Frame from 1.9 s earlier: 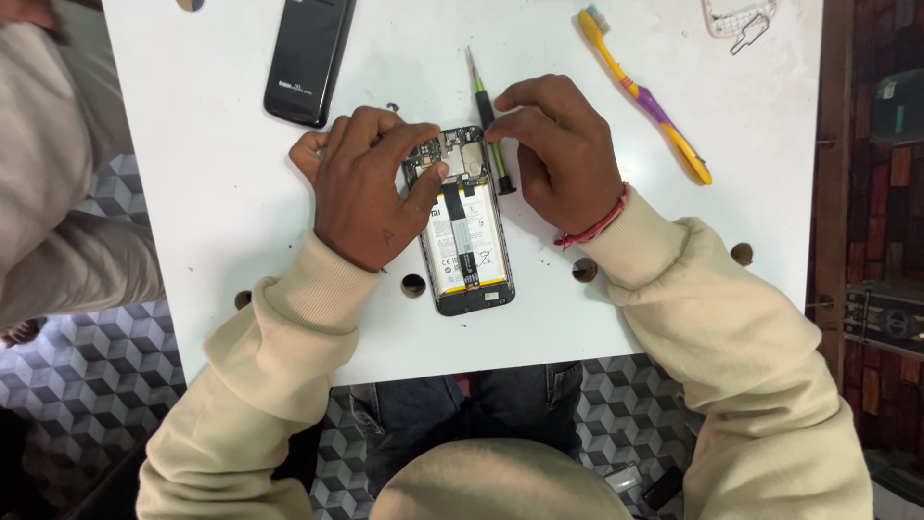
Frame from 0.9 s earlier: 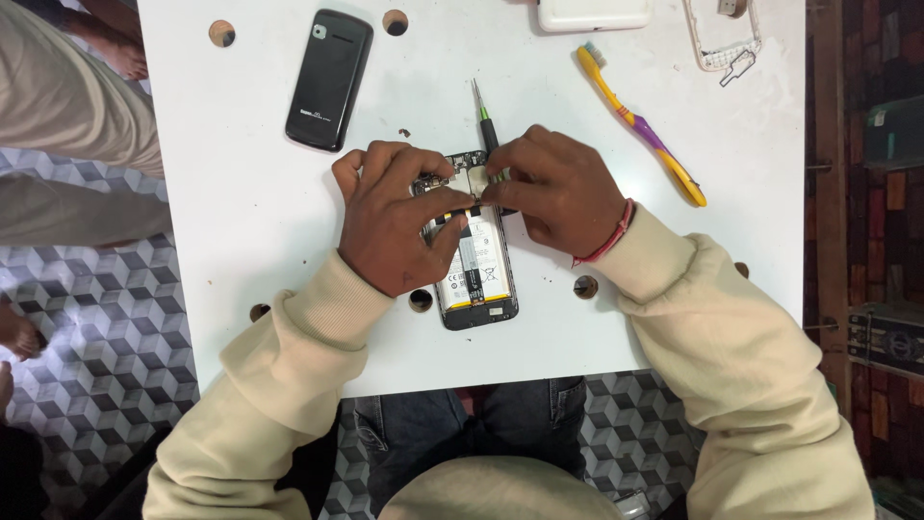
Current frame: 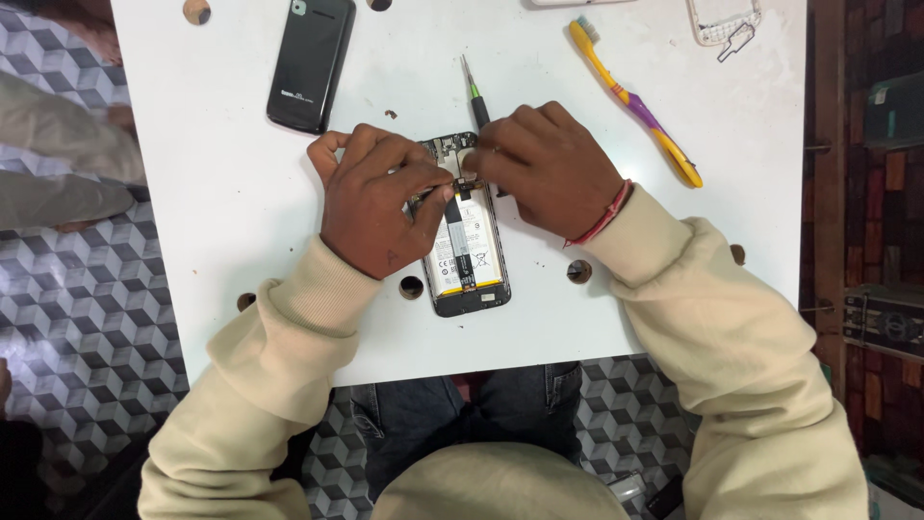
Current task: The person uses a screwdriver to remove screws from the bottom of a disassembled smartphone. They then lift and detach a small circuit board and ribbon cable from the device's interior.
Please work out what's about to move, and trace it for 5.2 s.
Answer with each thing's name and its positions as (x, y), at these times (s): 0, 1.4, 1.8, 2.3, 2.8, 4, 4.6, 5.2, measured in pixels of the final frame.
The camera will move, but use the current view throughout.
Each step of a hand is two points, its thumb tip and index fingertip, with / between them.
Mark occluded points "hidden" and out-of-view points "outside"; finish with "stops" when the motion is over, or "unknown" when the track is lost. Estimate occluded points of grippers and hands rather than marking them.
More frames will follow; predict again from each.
left hand: (446, 187)/(443, 185) (398, 168)/(414, 157) (383, 174)/(417, 160) (389, 173)/(422, 161) (387, 178)/(423, 163) (323, 167)/(349, 126) (345, 172)/(356, 179) (366, 145)/(373, 151)
right hand: (503, 168)/(471, 163) (506, 166)/(488, 171) (501, 170)/(488, 174) (499, 166)/(485, 172) (499, 168)/(485, 169) (503, 170)/(480, 171) (515, 161)/(475, 168) (493, 176)/(459, 185)

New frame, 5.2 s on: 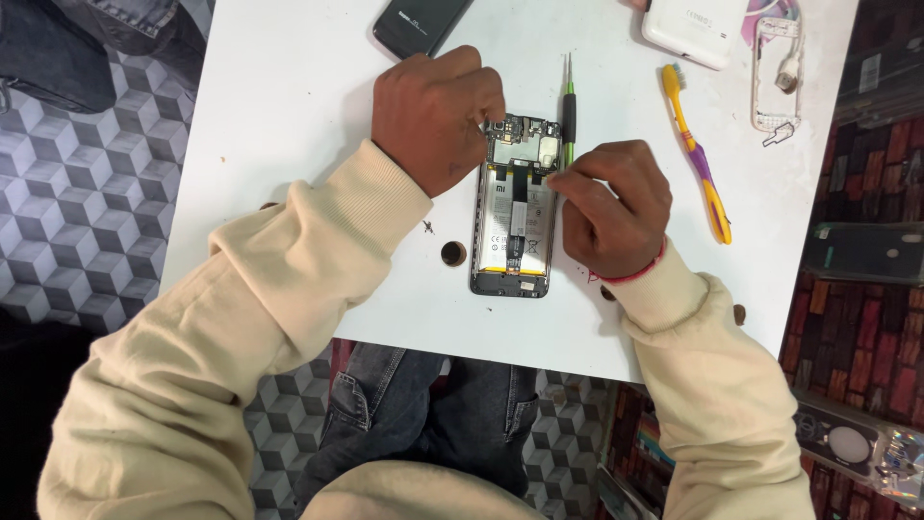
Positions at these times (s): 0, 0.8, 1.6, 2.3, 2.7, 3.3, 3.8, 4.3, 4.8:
green and black precision screwdriver: (569, 123) (569, 123) (594, 121) (590, 129) (589, 125) (590, 123) (600, 131) (646, 132) (641, 128)
left hand: (471, 112)/(482, 118) (501, 158)/(531, 108) (539, 244)/(558, 120) (499, 87)/(492, 76) (523, 134)/(557, 122) (529, 161)/(545, 134) (527, 192)/(546, 117) (517, 210)/(541, 136) (531, 238)/(557, 130)
right hand: (583, 182)/(558, 178) (568, 158)/(560, 129) (625, 161)/(585, 128) (605, 156)/(585, 131) (611, 156)/(587, 131) (603, 153)/(587, 126) (617, 154)/(611, 121) (648, 147)/(638, 125) (650, 135)/(638, 112)

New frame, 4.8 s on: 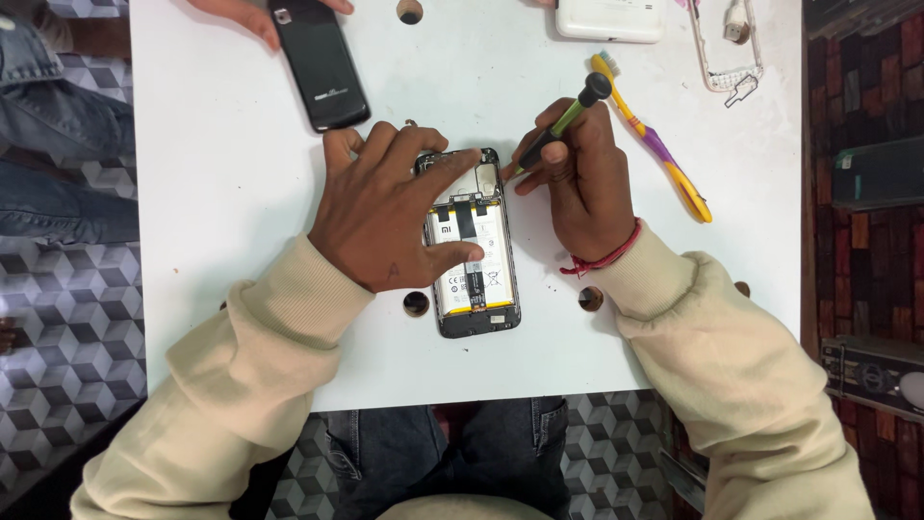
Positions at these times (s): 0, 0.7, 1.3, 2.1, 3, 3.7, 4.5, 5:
left hand: (477, 264)/(470, 159) (479, 266)/(474, 162) (468, 196)/(413, 161) (457, 226)/(461, 179) (459, 242)/(457, 171) (480, 240)/(453, 156) (489, 280)/(469, 159) (485, 292)/(478, 162)
right hand: (552, 144)/(542, 121) (543, 146)/(536, 126) (535, 160)/(534, 140) (520, 159)/(535, 129) (536, 165)/(560, 116) (543, 161)/(573, 116) (538, 154)/(593, 88) (538, 154)/(591, 88)

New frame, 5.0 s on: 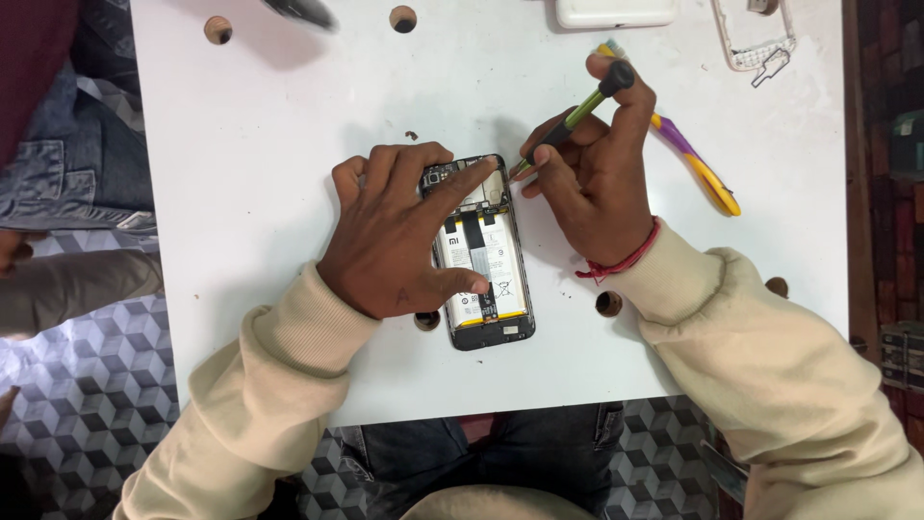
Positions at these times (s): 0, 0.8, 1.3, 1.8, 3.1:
left hand: (496, 299)/(483, 164) (498, 305)/(481, 164) (498, 306)/(477, 163) (495, 306)/(468, 173) (498, 306)/(468, 178)
right hand: (546, 150)/(598, 76) (542, 156)/(590, 84) (541, 144)/(582, 105) (551, 137)/(591, 99) (552, 134)/(591, 102)

